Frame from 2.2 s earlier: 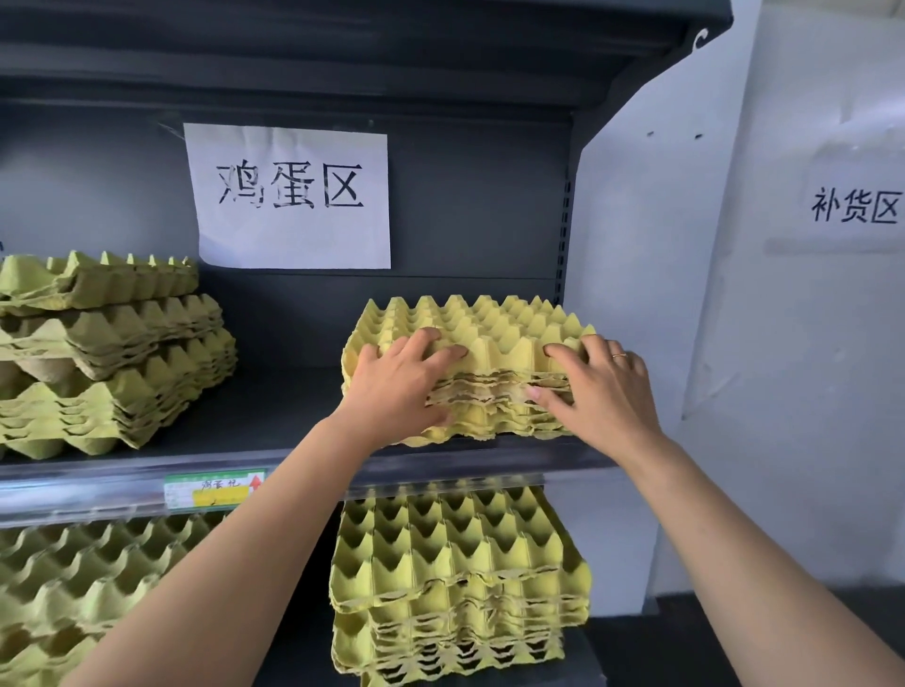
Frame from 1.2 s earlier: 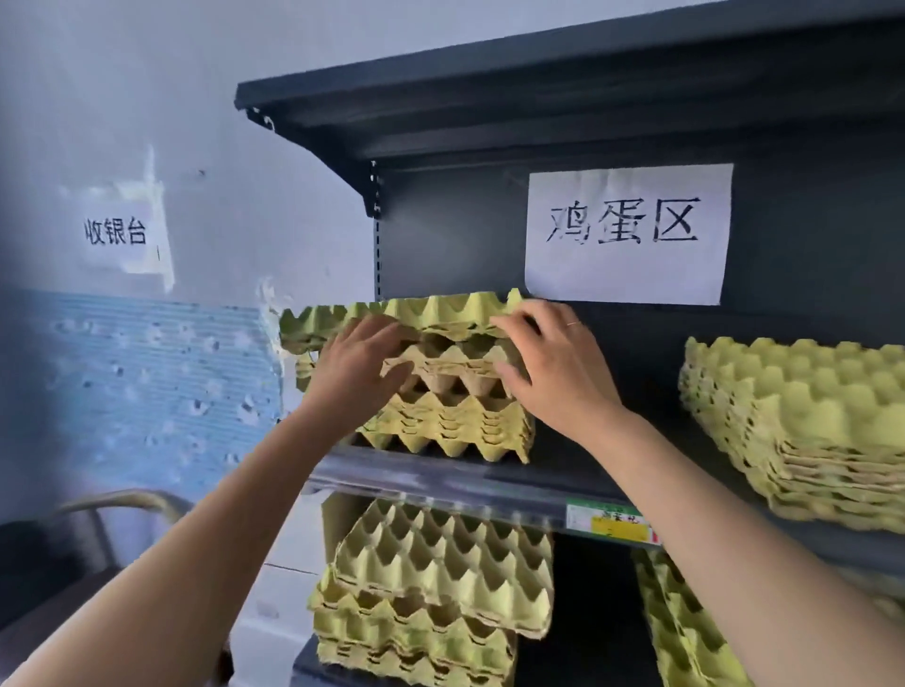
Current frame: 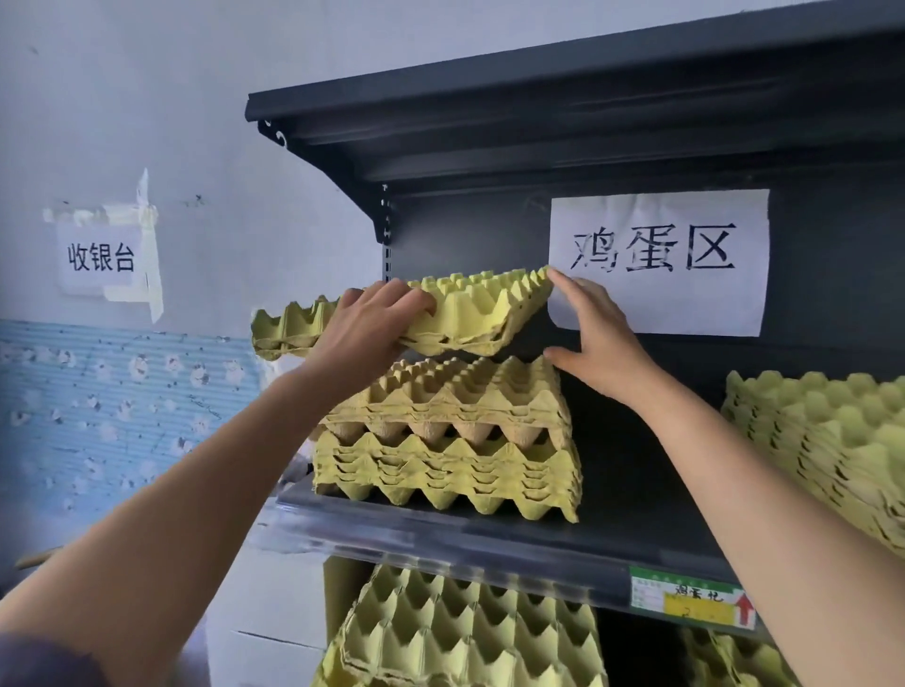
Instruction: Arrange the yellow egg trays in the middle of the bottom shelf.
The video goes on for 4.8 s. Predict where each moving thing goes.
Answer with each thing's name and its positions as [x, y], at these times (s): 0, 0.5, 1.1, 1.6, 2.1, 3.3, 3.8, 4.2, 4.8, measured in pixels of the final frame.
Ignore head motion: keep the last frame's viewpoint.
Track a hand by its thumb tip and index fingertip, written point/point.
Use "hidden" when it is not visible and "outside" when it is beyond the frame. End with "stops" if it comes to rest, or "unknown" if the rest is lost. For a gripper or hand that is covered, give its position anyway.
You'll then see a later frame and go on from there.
yellow-green nested egg trays: [410, 314] [448, 308] [453, 360] [439, 382] [446, 384] [437, 396] stops
pale yellow nested egg trays: [474, 630] [474, 630] [474, 630] [474, 630] [474, 630] [474, 630] [474, 630] [470, 619] [439, 619]
left hand: [414, 334]/[429, 299] [318, 335]/[374, 303] [374, 370]/[394, 336] [374, 413]/[392, 387] [425, 438]/[422, 379] [421, 477]/[423, 446] outside/[452, 634] [424, 665]/[440, 595] [386, 676]/[409, 613]
right hand: [544, 349]/[548, 270] [484, 351]/[500, 304] [423, 362]/[442, 348] [441, 411]/[438, 396] [464, 416]/[500, 399] [469, 462]/[479, 447] outside/[498, 653] [501, 664]/[503, 630] outside/[461, 620]

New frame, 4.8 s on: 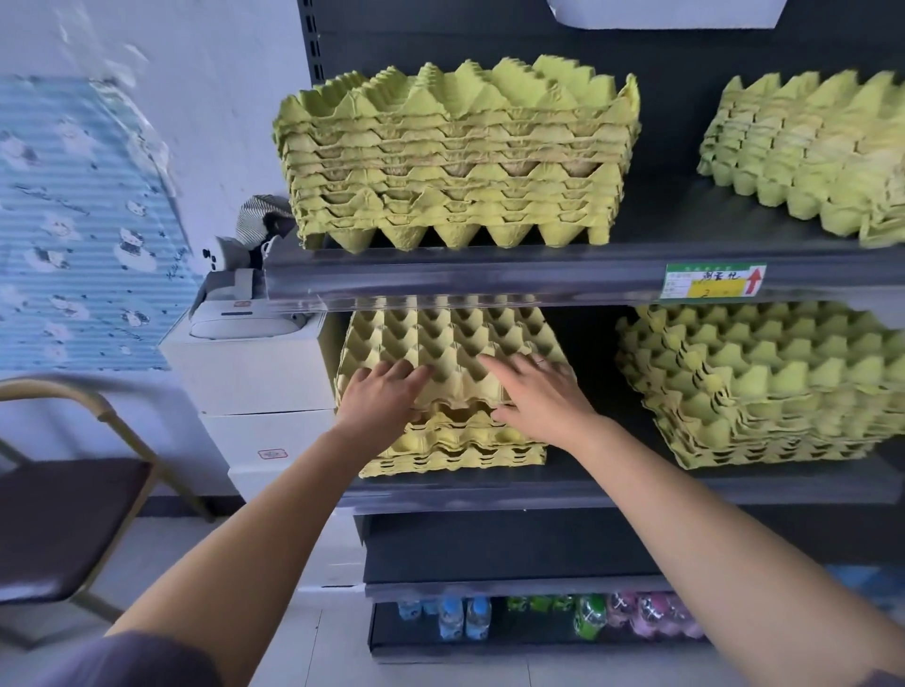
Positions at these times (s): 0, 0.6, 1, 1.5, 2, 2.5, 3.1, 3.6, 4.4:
pale yellow nested egg trays: [455, 357] [510, 391] [514, 382] [515, 374] [482, 345] [450, 363] [442, 354] [442, 363] [451, 369]
left hand: [422, 405]/[430, 356] [395, 380]/[446, 360] [554, 400]/[558, 372] [553, 445]/[569, 378] [431, 382]/[470, 330] [405, 433]/[442, 377] [405, 410]/[435, 361] [366, 466]/[389, 386] [337, 410]/[369, 363]
right hand: [491, 407]/[481, 351] [548, 390]/[548, 371] [556, 402]/[550, 376] [617, 424]/[573, 377] [512, 374]/[483, 328] [473, 442]/[459, 378] [485, 402]/[453, 353] [457, 410]/[468, 404] [445, 419]/[448, 414]

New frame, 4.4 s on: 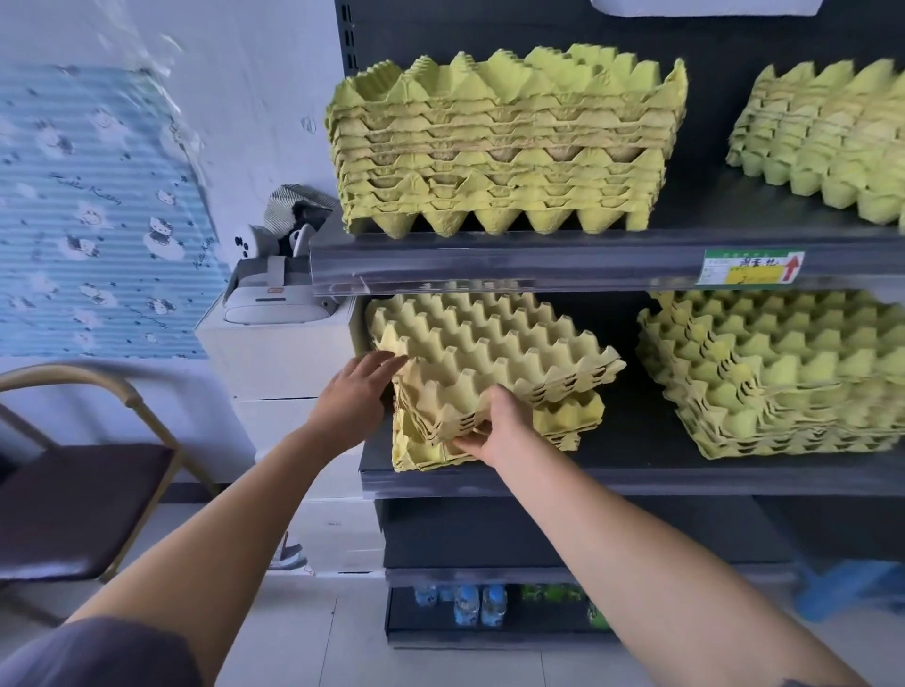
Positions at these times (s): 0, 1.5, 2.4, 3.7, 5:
left hand: [371, 394]/[402, 349] [481, 402]/[488, 348] [409, 426]/[469, 360] [452, 427]/[469, 372] [426, 401]/[418, 402]
right hand: [477, 404]/[478, 400] [579, 357]/[580, 337] [564, 378]/[576, 366] [568, 393]/[587, 396] [433, 369]/[439, 404]

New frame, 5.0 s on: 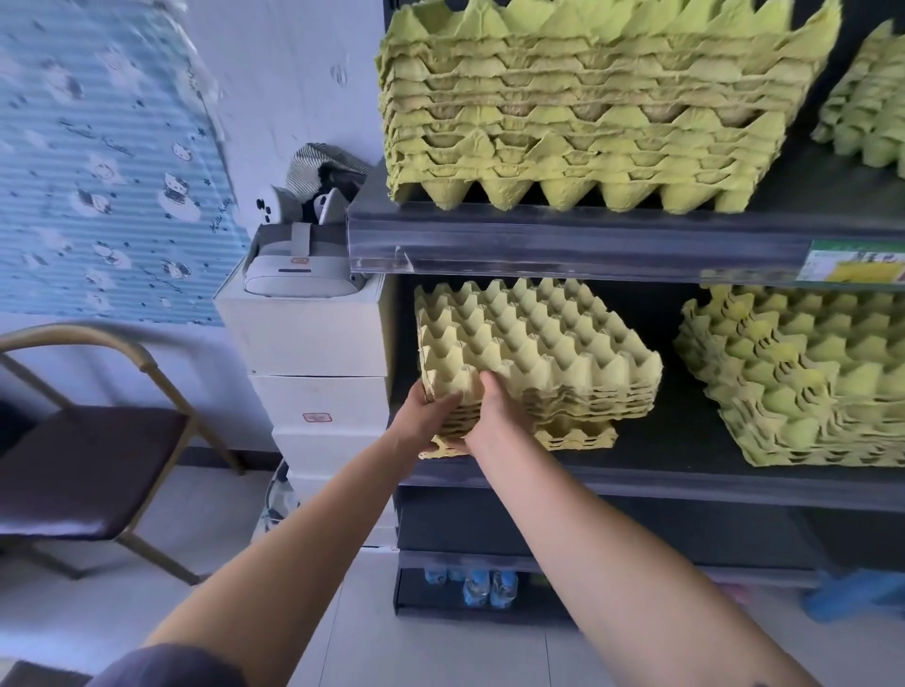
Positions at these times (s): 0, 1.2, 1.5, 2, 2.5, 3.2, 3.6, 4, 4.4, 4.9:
pale yellow nested egg trays: [526, 344] [545, 358] [519, 345] [503, 364] [511, 367] stops
bright yellow nested egg trays: [827, 347] [827, 347] [827, 347] [827, 347] [827, 347] [827, 347] [827, 347] [827, 347] [844, 343] [859, 332]
left hand: [460, 390]/[449, 389] [494, 445]/[509, 403] [497, 424]/[504, 391] [500, 459]/[501, 425] [492, 461]/[497, 432] [635, 378]/[624, 358] [903, 378]/[896, 348] outside [895, 379]/outside outside
right hand: [469, 356]/[471, 392] [623, 381]/[608, 396] [601, 349]/[590, 363] [585, 376]/[594, 364] [592, 391]/[609, 374] [665, 371]/[660, 349] outside outside outside outside

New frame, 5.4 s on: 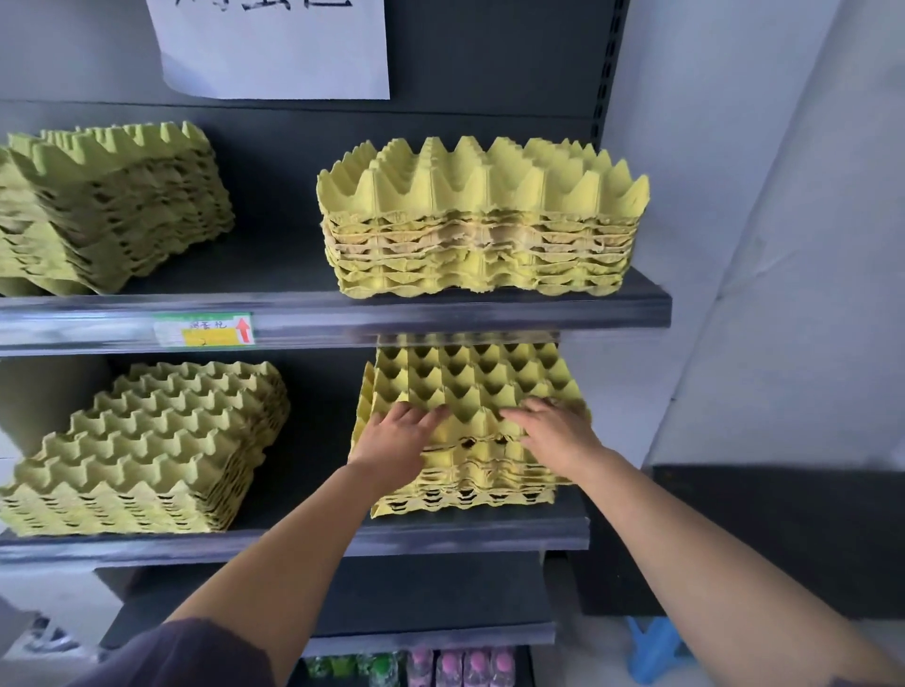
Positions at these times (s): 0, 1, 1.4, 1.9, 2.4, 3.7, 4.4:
left hand: [421, 442]/[446, 390] [383, 415]/[379, 406] [399, 382]/[399, 385] [413, 396]/[414, 394] [420, 414]/[422, 407] [434, 434]/[446, 407] [448, 431]/[455, 419]
right hand: [524, 432]/[497, 404] [485, 441]/[473, 425] [501, 414]/[488, 399] [538, 438]/[526, 424] [521, 430]/[527, 455] [562, 402]/[558, 395] [582, 398]/[573, 384]

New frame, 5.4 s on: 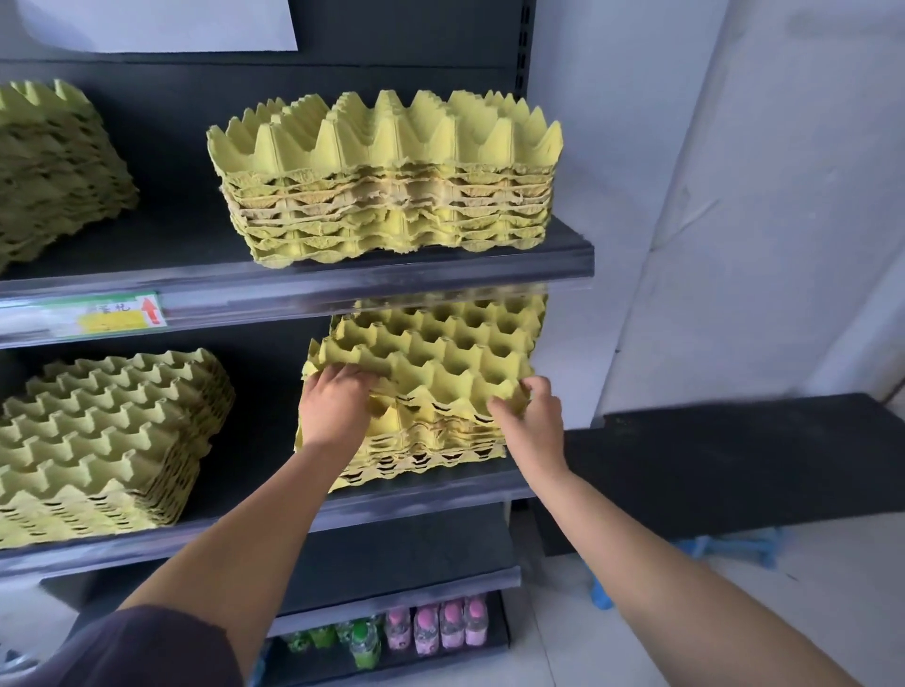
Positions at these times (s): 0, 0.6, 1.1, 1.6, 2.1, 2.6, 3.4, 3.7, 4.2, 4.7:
bright yellow nested egg trays: [431, 357] [427, 357] [432, 355] [469, 346] [441, 346] [398, 360] [404, 354] [412, 355] [422, 366] [424, 366]
left hand: [355, 397]/[374, 376] [535, 385]/[501, 349] [524, 401]/[509, 358] [507, 407]/[513, 361] [377, 396]/[413, 351] [330, 407]/[367, 363] [335, 396]/[376, 345] [342, 394]/[382, 343] [357, 427]/[399, 372] [359, 397]/[344, 365]
right hand: [493, 396]/[514, 383] [529, 388]/[532, 387] [563, 389]/[555, 381] [534, 328]/[532, 339] [495, 345]/[495, 367] [505, 379]/[500, 369] [511, 354]/[508, 360] [535, 338]/[526, 358] [521, 389]/[523, 394] [523, 384]/[521, 396]

